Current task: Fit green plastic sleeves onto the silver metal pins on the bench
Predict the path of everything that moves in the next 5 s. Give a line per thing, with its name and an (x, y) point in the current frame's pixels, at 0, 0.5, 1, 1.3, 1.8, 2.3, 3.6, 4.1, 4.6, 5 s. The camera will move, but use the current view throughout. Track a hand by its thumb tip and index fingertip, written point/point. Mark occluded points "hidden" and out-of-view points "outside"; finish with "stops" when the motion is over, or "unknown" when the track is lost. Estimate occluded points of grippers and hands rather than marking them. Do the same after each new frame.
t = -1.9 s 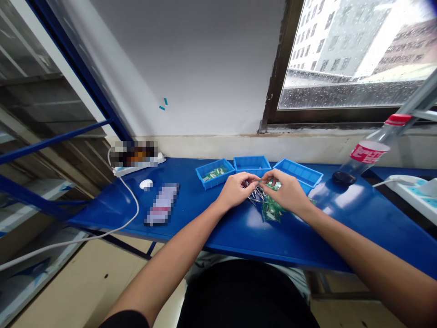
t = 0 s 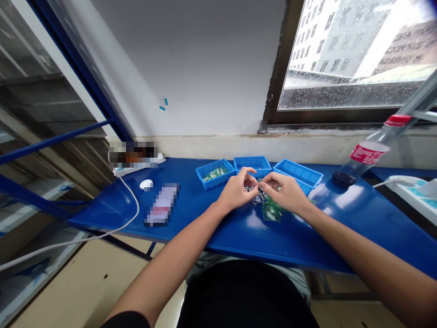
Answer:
silver metal pin: (258, 183) (261, 179) (259, 179) (260, 178) (263, 169) (262, 171) hidden hidden hidden hidden
left hand: (258, 190)/(257, 175) (263, 183)/(261, 181) (260, 181)/(251, 182) (260, 182)/(260, 180) (251, 181)/(252, 179) (248, 186)/(251, 181) (260, 181)/(255, 174) (256, 186)/(258, 172) (258, 184)/(258, 174) (262, 184)/(262, 186)
right hand: (261, 184)/(264, 187) (261, 184)/(259, 185) (258, 185)/(258, 187) (259, 185)/(256, 186) (267, 171)/(266, 175) (266, 174)/(269, 181) (261, 184)/(260, 181) (260, 182)/(260, 182) (262, 187)/(260, 182) (264, 184)/(261, 182)

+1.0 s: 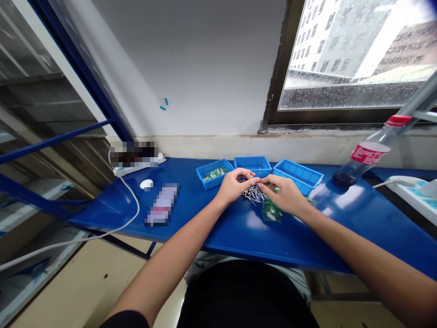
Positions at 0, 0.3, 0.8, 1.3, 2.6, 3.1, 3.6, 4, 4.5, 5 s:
silver metal pin: (259, 179) (260, 178) (263, 169) (262, 171) hidden hidden hidden hidden hidden hidden
left hand: (260, 181)/(251, 182) (260, 182)/(260, 180) (251, 181)/(252, 179) (248, 186)/(251, 181) (260, 181)/(255, 175) (256, 186)/(258, 172) (258, 184)/(259, 175) (262, 184)/(262, 186) (258, 186)/(260, 183) (258, 184)/(256, 177)
right hand: (259, 185)/(258, 187) (259, 185)/(256, 186) (268, 171)/(266, 175) (266, 174)/(269, 181) (261, 184)/(260, 181) (261, 183)/(260, 182) (262, 187)/(260, 182) (265, 184)/(261, 182) (261, 183)/(261, 183) (259, 185)/(260, 182)

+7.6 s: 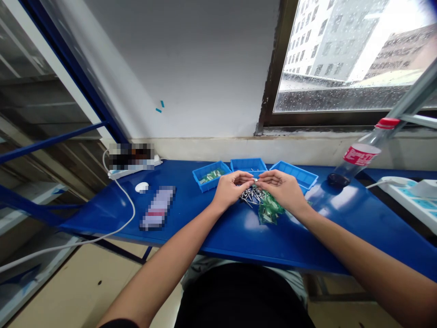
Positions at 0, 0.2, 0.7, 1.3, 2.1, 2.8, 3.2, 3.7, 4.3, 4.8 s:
left hand: (255, 184)/(253, 179) (256, 183)/(253, 179) (254, 185)/(252, 178) (259, 204)/(260, 190) (247, 191)/(253, 189) (245, 189)/(252, 187) (253, 188)/(256, 178) (257, 187)/(256, 175) (255, 187)/(257, 179) (256, 195)/(259, 170)
right hand: (257, 183)/(261, 179) (257, 184)/(262, 178) (255, 186)/(255, 179) (283, 173)/(282, 171) (261, 186)/(258, 186) (259, 187)/(258, 187) (260, 187)/(255, 187) (261, 188)/(255, 181) (257, 189)/(255, 185) (258, 190)/(260, 192)

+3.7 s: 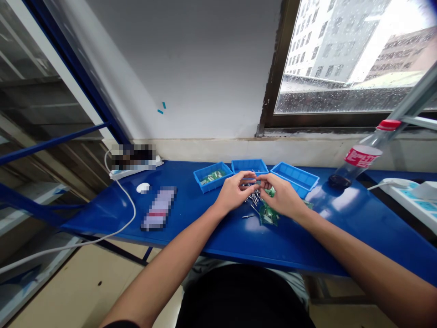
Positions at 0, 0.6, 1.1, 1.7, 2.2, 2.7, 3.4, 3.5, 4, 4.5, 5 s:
left hand: (258, 188)/(257, 177) (256, 188)/(258, 181) (257, 196)/(260, 171) (259, 185)/(258, 182) (258, 184)/(251, 186) (252, 183)/(258, 179) (257, 192)/(251, 186) (257, 194)/(253, 188) (256, 185)/(255, 173) (257, 183)/(252, 183) (259, 184)/(259, 183)
right hand: (262, 189)/(256, 182) (258, 191)/(256, 186) (259, 191)/(261, 193) (259, 187)/(257, 189) (259, 187)/(256, 187) (260, 185)/(256, 181) (256, 189)/(255, 188) (256, 190)/(255, 190) (259, 187)/(256, 189) (257, 187)/(256, 187) (257, 187)/(255, 190)

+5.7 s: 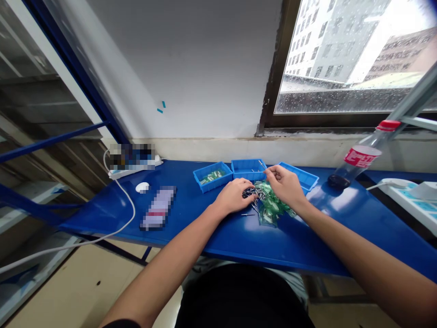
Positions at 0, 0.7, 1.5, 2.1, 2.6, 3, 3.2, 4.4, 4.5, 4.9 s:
small green plastic bag: hidden hidden (261, 186) (257, 179) (255, 178) (255, 177) (256, 180) (252, 179) (254, 181) (259, 178)
left hand: (258, 197)/(258, 191) (254, 194)/(255, 192) (253, 193)/(254, 192) (256, 184)/(254, 181) (255, 184)/(254, 173) (257, 185)/(258, 183) (258, 185)/(259, 181) (250, 182)/(257, 177) (251, 182)/(256, 176) (256, 183)/(257, 178)
right hand: (266, 170)/(266, 175) (262, 188)/(261, 185) (264, 186)/(262, 185) (262, 179)/(260, 181) (258, 184)/(260, 173) (262, 181)/(258, 176) (260, 183)/(260, 178) (256, 186)/(254, 177) (258, 185)/(255, 179) (262, 182)/(264, 182)

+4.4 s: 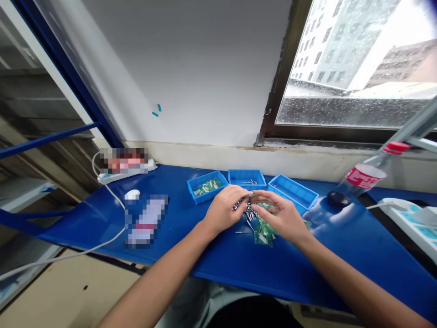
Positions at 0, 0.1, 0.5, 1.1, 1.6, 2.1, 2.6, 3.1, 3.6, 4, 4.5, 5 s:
small green plastic bag: (249, 197) (252, 200) (257, 197) (255, 197) (256, 195) (257, 195) (214, 182) hidden hidden hidden hidden hidden
left hand: (248, 201)/(255, 196) (248, 201)/(254, 194) (253, 203)/(255, 197) (252, 202)/(258, 193) (252, 198)/(250, 182) (255, 203)/(259, 195) (212, 183)/(217, 181) (233, 187)/(237, 185) (245, 195)/(247, 195) (247, 197)/(250, 197) (255, 200)/(259, 202) (255, 200)/(259, 197)
right hand: (254, 207)/(252, 194) (256, 205)/(253, 196) (260, 202)/(262, 201) (260, 207)/(257, 195) (259, 206)/(259, 198) (264, 203)/(260, 190) (253, 216)/(249, 211) (246, 226)/(236, 225) (247, 218)/(241, 220) (252, 213)/(244, 217) (259, 207)/(254, 202) (261, 206)/(257, 200)

